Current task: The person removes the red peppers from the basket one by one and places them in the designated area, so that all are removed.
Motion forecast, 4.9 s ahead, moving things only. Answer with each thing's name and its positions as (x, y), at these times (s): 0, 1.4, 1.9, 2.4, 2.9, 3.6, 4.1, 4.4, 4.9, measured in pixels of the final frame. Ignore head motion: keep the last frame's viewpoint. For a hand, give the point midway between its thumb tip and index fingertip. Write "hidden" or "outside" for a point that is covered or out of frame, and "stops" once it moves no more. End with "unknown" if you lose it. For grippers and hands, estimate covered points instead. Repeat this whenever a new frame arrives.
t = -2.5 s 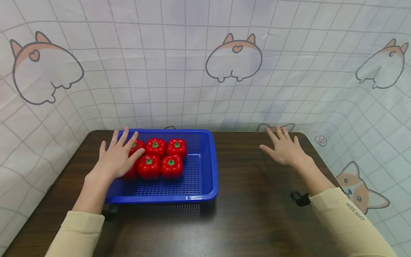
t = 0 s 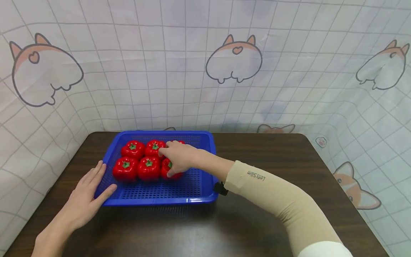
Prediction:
red bell pepper: (171, 169) (171, 170) (174, 170) (181, 166) (189, 157) (212, 145) (227, 143) (229, 145) (228, 152)
right hand: (166, 165) (167, 168) (173, 167) (179, 161) (188, 151) (209, 140) (224, 139) (226, 142) (224, 148)

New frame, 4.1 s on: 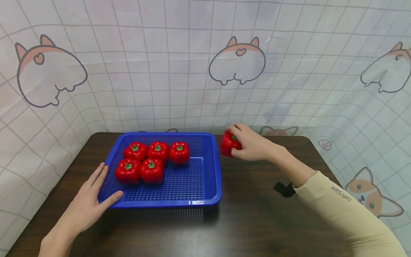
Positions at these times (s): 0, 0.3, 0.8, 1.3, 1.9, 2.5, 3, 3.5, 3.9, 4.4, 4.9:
red bell pepper: (231, 144) (233, 146) (231, 153) stops
right hand: (227, 140) (229, 143) (227, 150) (223, 152) (222, 151) (215, 137) (193, 134) (178, 140) (175, 146) (175, 150) (175, 152)

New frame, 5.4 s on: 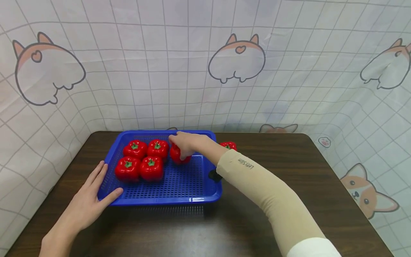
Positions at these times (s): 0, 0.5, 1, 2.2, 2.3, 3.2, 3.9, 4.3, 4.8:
red bell pepper: (180, 153) (185, 148) (194, 143) (238, 133) (242, 134) (250, 148) (247, 154) stops
right hand: (177, 150) (182, 146) (190, 140) (235, 130) (237, 131) (245, 146) (242, 151) (242, 148) (233, 138)

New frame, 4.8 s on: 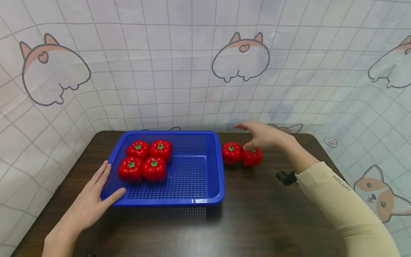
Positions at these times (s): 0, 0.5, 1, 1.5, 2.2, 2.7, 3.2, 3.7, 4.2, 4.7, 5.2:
red bell pepper: (155, 168) (155, 168) (155, 168) (155, 168) (154, 168) (152, 170) (157, 172) (163, 174) (169, 172) (182, 163) (195, 150)
right hand: (237, 137) (221, 133) (199, 137) (179, 146) (157, 165) (153, 170) (156, 175) (162, 176) (167, 172) (180, 163) (193, 149)

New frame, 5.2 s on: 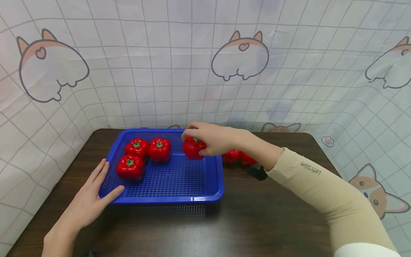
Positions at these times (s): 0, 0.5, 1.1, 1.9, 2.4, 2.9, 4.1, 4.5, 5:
red bell pepper: (195, 148) (211, 137) (239, 130) (270, 134) (273, 142) (272, 149) (270, 154) stops
right hand: (192, 147) (208, 136) (235, 129) (267, 133) (269, 141) (267, 146) (260, 144) (242, 134) (221, 130)

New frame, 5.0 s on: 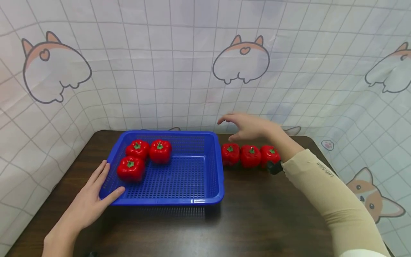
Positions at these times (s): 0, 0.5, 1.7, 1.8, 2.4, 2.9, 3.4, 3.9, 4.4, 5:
red bell pepper: (160, 151) (160, 151) (160, 151) (160, 151) (159, 153) (165, 155) (167, 155) (168, 155) (172, 152) (181, 151)
right hand: (222, 132) (204, 133) (167, 145) (164, 147) (159, 153) (163, 155) (166, 154) (167, 153) (171, 152) (179, 151)

